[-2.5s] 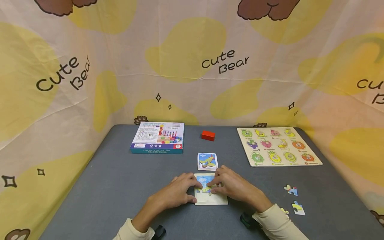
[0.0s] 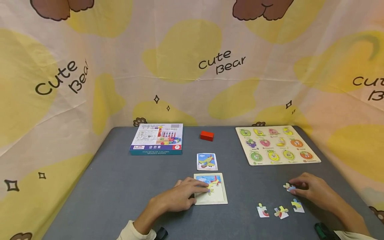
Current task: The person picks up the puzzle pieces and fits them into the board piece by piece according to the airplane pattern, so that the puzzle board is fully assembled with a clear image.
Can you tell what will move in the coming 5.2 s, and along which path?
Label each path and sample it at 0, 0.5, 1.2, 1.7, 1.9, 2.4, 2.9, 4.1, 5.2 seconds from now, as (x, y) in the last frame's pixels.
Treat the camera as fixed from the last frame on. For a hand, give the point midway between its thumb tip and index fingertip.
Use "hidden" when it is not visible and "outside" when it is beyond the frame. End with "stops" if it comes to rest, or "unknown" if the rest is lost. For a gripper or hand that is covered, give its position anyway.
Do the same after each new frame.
blue and yellow puzzle piece: (290, 187) (291, 188) (282, 185) (253, 181) (244, 181) (228, 184) (218, 186) stops
right hand: (288, 188) (291, 190) (282, 188) (252, 184) (243, 183) (227, 187) (218, 188) (214, 189) (214, 190)

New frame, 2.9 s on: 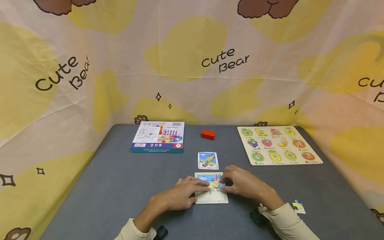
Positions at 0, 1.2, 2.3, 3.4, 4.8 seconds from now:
right hand: (219, 188) (215, 189) (215, 189) (254, 202) (261, 213)

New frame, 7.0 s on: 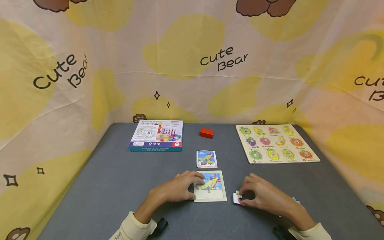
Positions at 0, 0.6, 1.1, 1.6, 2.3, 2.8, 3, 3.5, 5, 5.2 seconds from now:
white and red corner puzzle piece: (238, 198) (216, 193) (205, 193) (202, 194) stops
right hand: (237, 201) (216, 195) (206, 193) (202, 195) (200, 196) (202, 196) (202, 196) (210, 194) (271, 207) (274, 210)

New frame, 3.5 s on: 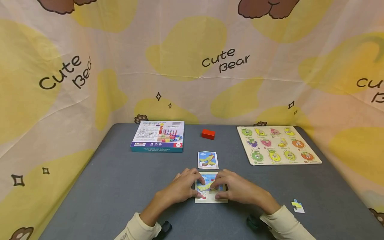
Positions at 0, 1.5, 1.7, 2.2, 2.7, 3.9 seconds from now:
yellow, white and red edge puzzle piece: (283, 211) (283, 211) (281, 212) (283, 213) (282, 211) (250, 195)
right hand: (211, 194) (272, 208) (275, 211) (281, 214) (282, 215) (251, 199)

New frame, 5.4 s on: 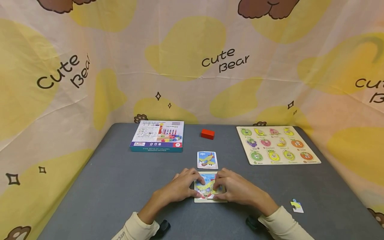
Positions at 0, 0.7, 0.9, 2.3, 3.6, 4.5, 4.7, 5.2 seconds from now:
right hand: (212, 196) (209, 195) (208, 196) (212, 193) (272, 195) (296, 207) stops

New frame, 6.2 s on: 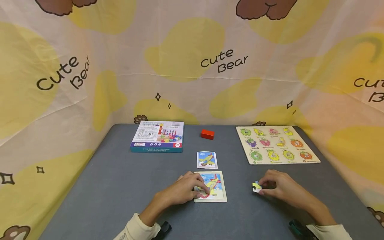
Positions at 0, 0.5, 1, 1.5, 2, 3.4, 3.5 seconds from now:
yellow wing corner puzzle piece: (257, 187) (235, 186) (222, 191) (220, 193) stops
right hand: (257, 190) (235, 189) (222, 192) (219, 195) (216, 196) stops

